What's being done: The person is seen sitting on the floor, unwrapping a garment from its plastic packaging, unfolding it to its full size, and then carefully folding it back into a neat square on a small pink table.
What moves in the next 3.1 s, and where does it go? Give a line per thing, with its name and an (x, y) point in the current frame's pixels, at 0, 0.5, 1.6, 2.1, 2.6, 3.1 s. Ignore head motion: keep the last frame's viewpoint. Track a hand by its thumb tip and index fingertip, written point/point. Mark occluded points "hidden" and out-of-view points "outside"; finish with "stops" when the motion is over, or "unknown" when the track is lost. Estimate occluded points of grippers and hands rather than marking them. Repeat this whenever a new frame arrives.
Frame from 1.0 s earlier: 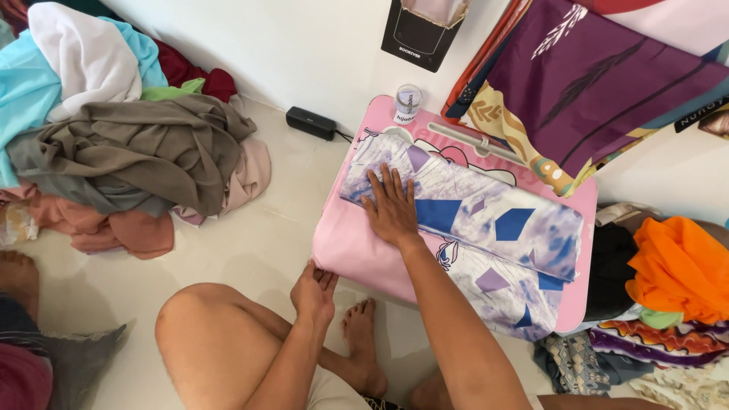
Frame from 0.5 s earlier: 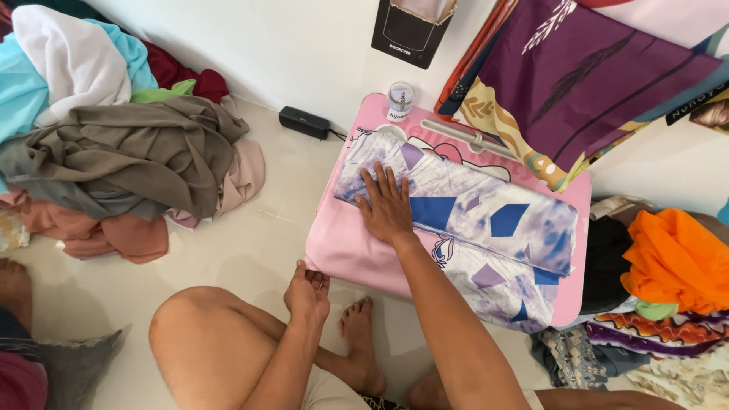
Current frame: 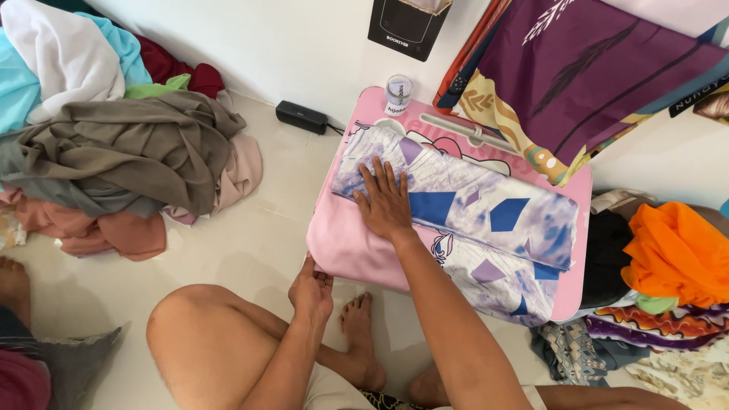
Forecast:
left hand: (306, 250)/(316, 255) (308, 253)/(311, 259) (310, 257)/(318, 260) (328, 250)/(331, 255) (332, 266)/(341, 262) (356, 260)/(353, 261)

